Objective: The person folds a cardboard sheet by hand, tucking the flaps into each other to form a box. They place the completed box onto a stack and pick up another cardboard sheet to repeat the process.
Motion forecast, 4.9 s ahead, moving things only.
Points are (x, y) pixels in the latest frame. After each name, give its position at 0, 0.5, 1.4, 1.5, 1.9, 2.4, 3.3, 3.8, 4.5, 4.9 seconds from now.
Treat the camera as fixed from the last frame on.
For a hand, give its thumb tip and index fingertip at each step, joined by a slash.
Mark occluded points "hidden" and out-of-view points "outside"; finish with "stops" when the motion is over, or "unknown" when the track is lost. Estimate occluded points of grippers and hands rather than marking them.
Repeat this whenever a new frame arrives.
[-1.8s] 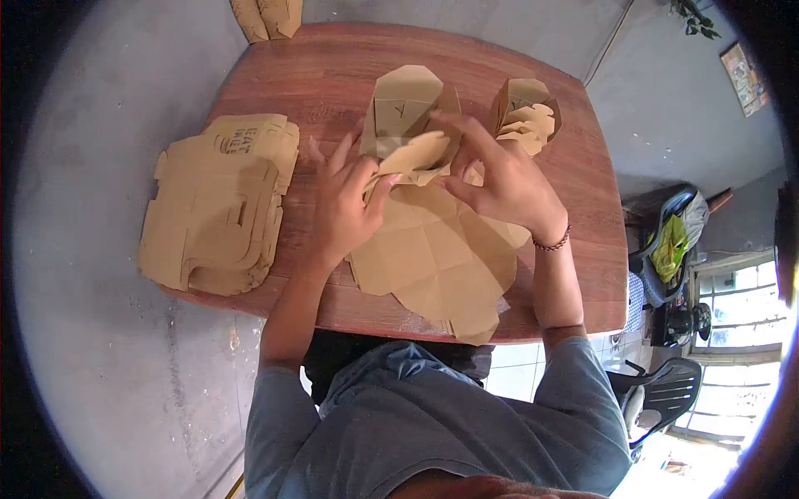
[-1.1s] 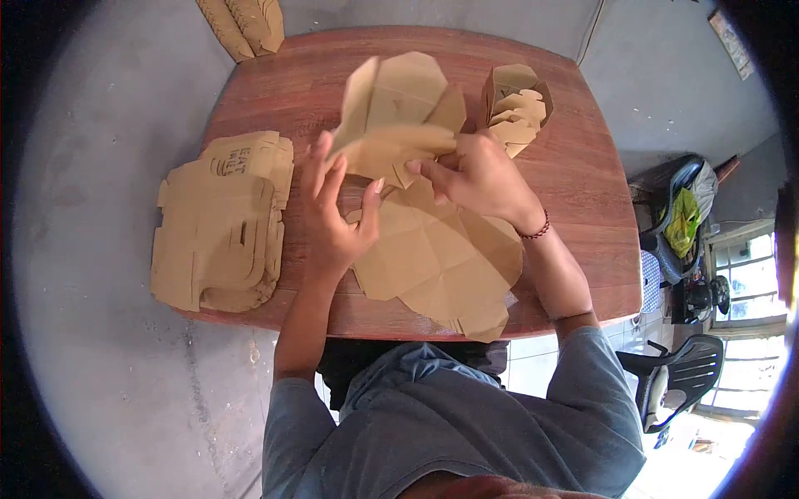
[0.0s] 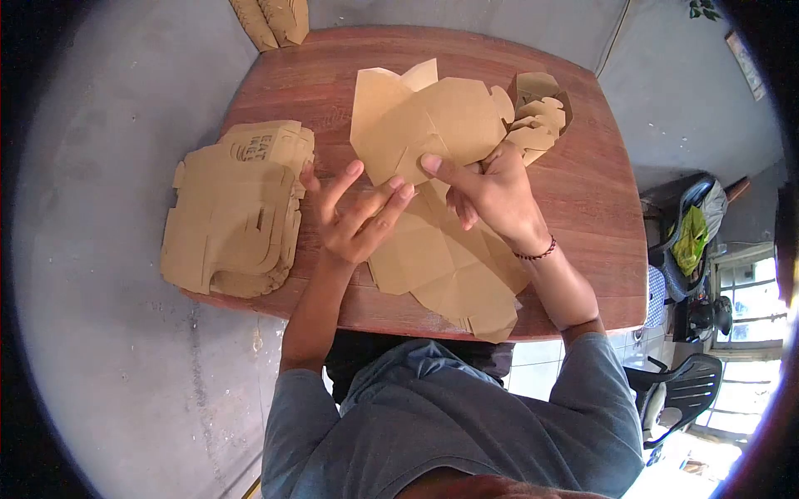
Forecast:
folded brown cardboard box: (418, 127) (413, 128) (419, 127) (423, 127) (421, 127) (430, 150) (427, 150) (426, 151) (419, 142) (411, 155)
left hand: (406, 195)/(410, 192) (389, 190)/(400, 189) (394, 193)/(393, 193) (396, 193)/(392, 191) (391, 192)/(374, 182) (407, 196)/(405, 168) (382, 188)/(405, 184) (382, 189)/(402, 186) (423, 201)/(409, 167) (414, 208)/(400, 189)
right hand: (427, 159)/(434, 177) (419, 165)/(424, 177) (430, 159)/(435, 181) (434, 157)/(438, 179) (433, 159)/(440, 177) (436, 180)/(441, 185) (433, 192)/(434, 192) (435, 194)/(437, 195) (425, 176)/(426, 183) (498, 131)/(486, 129)

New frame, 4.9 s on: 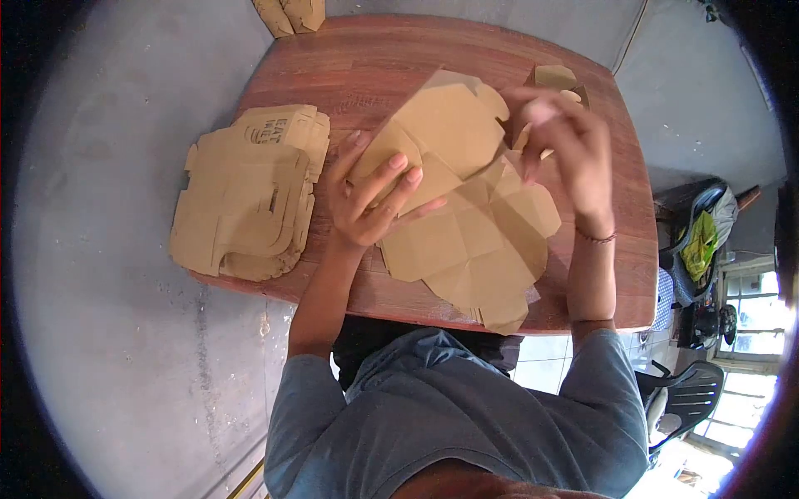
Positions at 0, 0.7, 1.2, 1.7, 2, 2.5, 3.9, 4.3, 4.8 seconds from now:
folded brown cardboard box: (431, 140) (483, 179) (430, 164) (436, 166) (437, 169) (440, 167) (446, 162) (436, 171) (434, 177)
left hand: (431, 193)/(420, 172) (464, 233)/(457, 196) (364, 160)/(366, 113) (373, 148)/(389, 116) (370, 152)/(391, 120) (363, 149)/(414, 135) (367, 145)/(377, 111) (361, 141)/(400, 123) (362, 143)/(385, 123)
right hand: (520, 118)/(507, 116) (500, 190)/(478, 162) (426, 217)/(404, 194) (419, 230)/(403, 211) (416, 230)/(399, 199) (414, 242)/(400, 223) (421, 195)/(410, 154) (410, 232)/(396, 202) (408, 243)/(393, 216)

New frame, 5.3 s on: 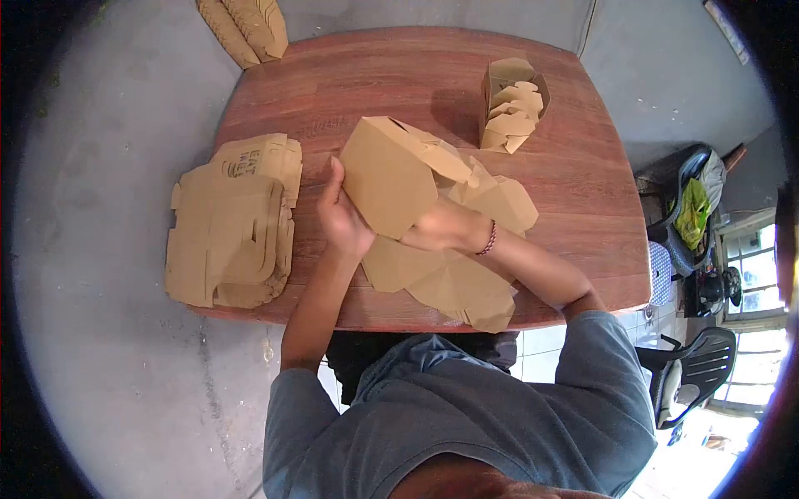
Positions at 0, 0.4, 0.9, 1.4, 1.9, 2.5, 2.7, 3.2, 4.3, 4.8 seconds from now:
folded brown cardboard box: (395, 175) (367, 148) (377, 131) (396, 125) (388, 137) (396, 129) (393, 141) (396, 154) (585, 45) (559, 61)
left hand: (329, 162)/(365, 146) (310, 162)/(338, 143) (317, 160)/(371, 143) (331, 156)/(391, 148) (365, 203)/(342, 146) (388, 176)/(307, 134) (402, 199)/(358, 147) (406, 203)/(389, 164) (487, 154)/(475, 101) (500, 117)/(501, 109)
right hand: (387, 232)/(372, 209) (395, 224)/(375, 189) (406, 178)/(385, 148) (418, 175)/(395, 137) (493, 216)/(452, 150) (424, 157)/(422, 138) (416, 171)/(415, 153) (405, 178)/(406, 155) (608, 63)/(607, 41) (579, 72)/(578, 51)

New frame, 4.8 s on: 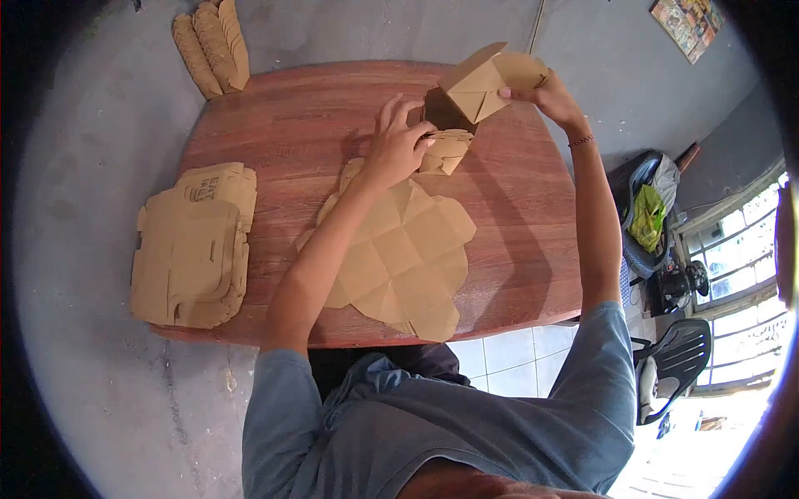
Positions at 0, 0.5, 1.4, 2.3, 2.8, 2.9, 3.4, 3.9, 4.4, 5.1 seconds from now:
folded brown cardboard box: (484, 82) (465, 90) (455, 93) (454, 93) (454, 95) (454, 95) (454, 95) (452, 93) hidden hidden
stack of nested cardboard boxes: (447, 140) (447, 140) (447, 140) (452, 131) (454, 130) (454, 130) (454, 129) (452, 127) (436, 123) (440, 125)
left hand: (432, 140)/(432, 132) (433, 147)/(427, 127) (439, 144)/(422, 119) (436, 85)/(435, 74) (433, 84)/(437, 70) (433, 86)/(439, 71) (432, 90)/(436, 76) (437, 123)/(424, 105) (404, 112)/(392, 109) (413, 118)/(415, 116)
right hand: (503, 90)/(503, 71) (486, 106)/(481, 94) (473, 118)/(472, 105) (482, 96)/(470, 81) (490, 106)/(470, 84) (488, 107)/(473, 83) (489, 112)/(478, 88) (479, 124)/(476, 96) (425, 167)/(467, 111) (427, 157)/(456, 113)

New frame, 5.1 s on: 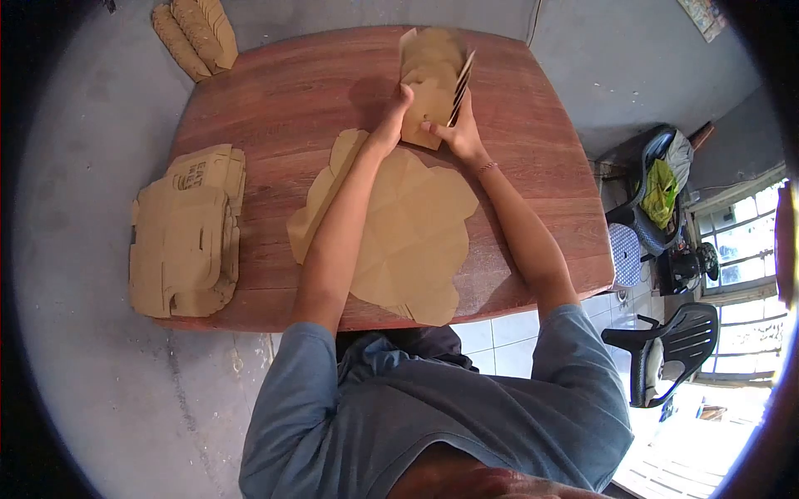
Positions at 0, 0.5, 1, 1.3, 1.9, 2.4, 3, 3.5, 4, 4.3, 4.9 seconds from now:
stack of nested cardboard boxes: (433, 90) (430, 62) (439, 56) (443, 60) (453, 72) (440, 81) (399, 75) stops
die-cut brown cardboard sheet: (390, 228) (390, 228) (390, 228) (390, 228) (390, 228) (390, 228) (390, 228) (390, 228) (390, 228) (388, 225) (360, 215)
left hand: (404, 84)/(409, 81) (426, 94)/(403, 59) (439, 88)/(394, 31) (442, 88)/(396, 30) (384, 125)/(355, 89) (361, 174)/(335, 141) (359, 175)/(335, 147) (358, 175)/(331, 146) (353, 168)/(332, 150) (335, 156)/(329, 148) (263, 136)/(265, 132)
right hand: (422, 126)/(453, 77) (447, 87)/(448, 54) (453, 88)/(455, 42) (449, 88)/(455, 40) (445, 98)/(496, 63) (438, 115)/(491, 77) (498, 91)/(531, 68) (550, 83)/(597, 53) (549, 91)/(596, 55) (479, 96)/(485, 62) (393, 169)/(390, 140)

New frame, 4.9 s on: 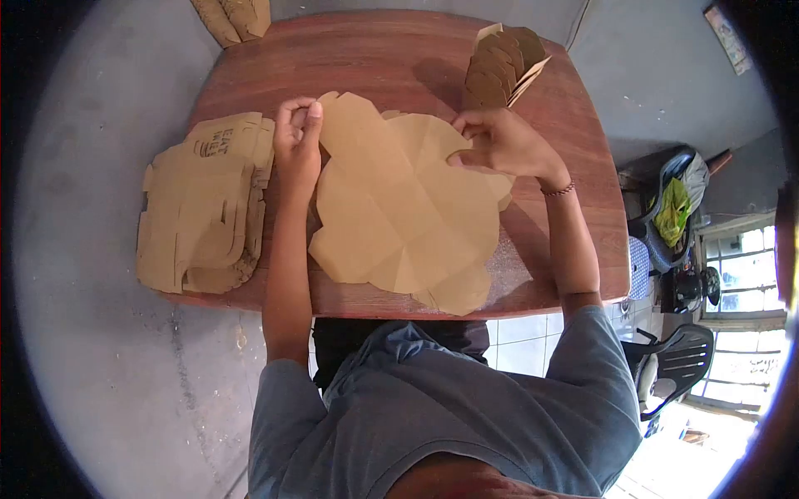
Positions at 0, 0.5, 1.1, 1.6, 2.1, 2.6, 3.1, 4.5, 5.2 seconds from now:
die-cut brown cardboard sheet: (406, 202) (358, 175) (376, 167) (378, 148) (386, 154) (380, 151) (377, 150) (395, 128) (401, 113)
left hand: (312, 106)/(312, 102) (248, 109)/(274, 106) (317, 131)/(313, 115) (302, 119)/(297, 104) (305, 121)/(301, 103) (298, 114)/(295, 103) (293, 115)/(296, 102) (343, 136)/(338, 124) (351, 159)/(350, 150)
right hand: (451, 160)/(449, 129) (502, 162)/(507, 142) (434, 208)/(427, 190) (451, 126)/(451, 90) (457, 125)/(445, 117) (466, 111)/(453, 106) (466, 100)/(457, 104) (477, 98)/(478, 88) (467, 99)/(470, 88)

